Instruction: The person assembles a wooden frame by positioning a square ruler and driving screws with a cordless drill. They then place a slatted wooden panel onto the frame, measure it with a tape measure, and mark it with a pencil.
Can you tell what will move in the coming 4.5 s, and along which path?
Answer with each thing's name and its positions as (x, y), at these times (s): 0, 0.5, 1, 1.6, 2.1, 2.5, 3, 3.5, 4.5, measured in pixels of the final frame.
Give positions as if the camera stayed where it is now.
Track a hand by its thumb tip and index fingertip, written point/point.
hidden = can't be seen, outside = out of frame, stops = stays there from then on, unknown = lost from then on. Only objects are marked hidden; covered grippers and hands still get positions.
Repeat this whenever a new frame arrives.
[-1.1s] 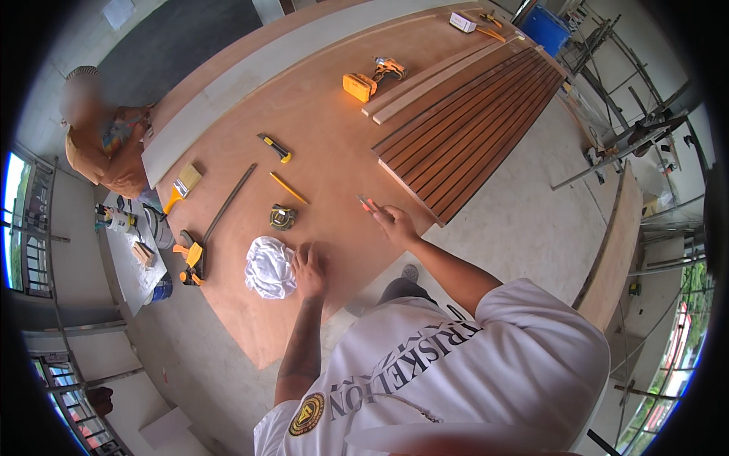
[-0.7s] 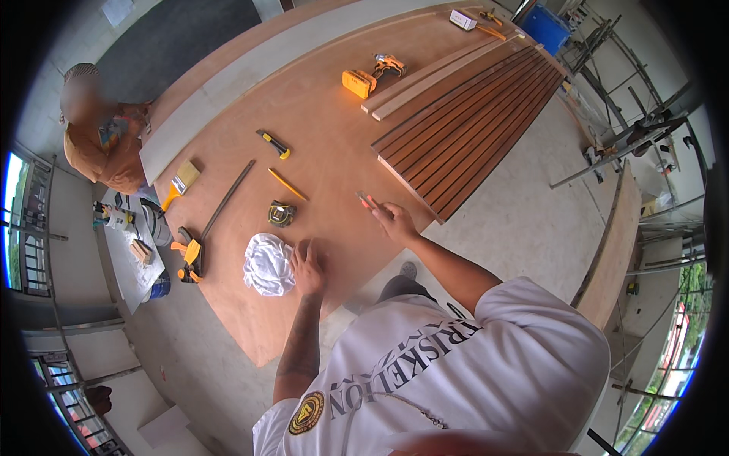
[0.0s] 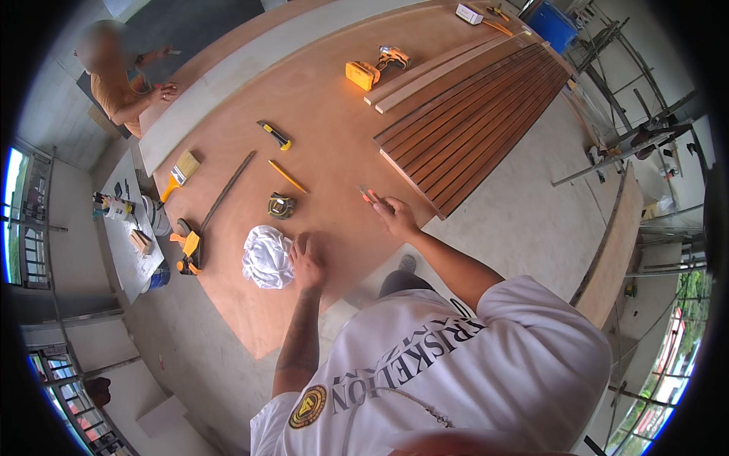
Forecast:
orange and black utility knife: (370, 197) (418, 188) (541, 181) (559, 241) (572, 228) (585, 185) (590, 145) (594, 136) (609, 118)
left hand: (324, 247)/(312, 232) (310, 244)/(303, 232) (365, 145)/(359, 141) (549, 115)/(547, 113) (592, 119)/(590, 119) (574, 112)/(573, 110) (561, 72)/(553, 63) (580, 89)/(577, 83) (610, 121)/(609, 121)
right hand: (375, 204)/(375, 209) (431, 197)/(425, 202) (545, 188)/(536, 193) (561, 236)/(553, 245) (575, 222)/(567, 237) (585, 180)/(583, 193) (590, 145)/(588, 148) (594, 134)/(593, 139) (619, 135)/(617, 138)

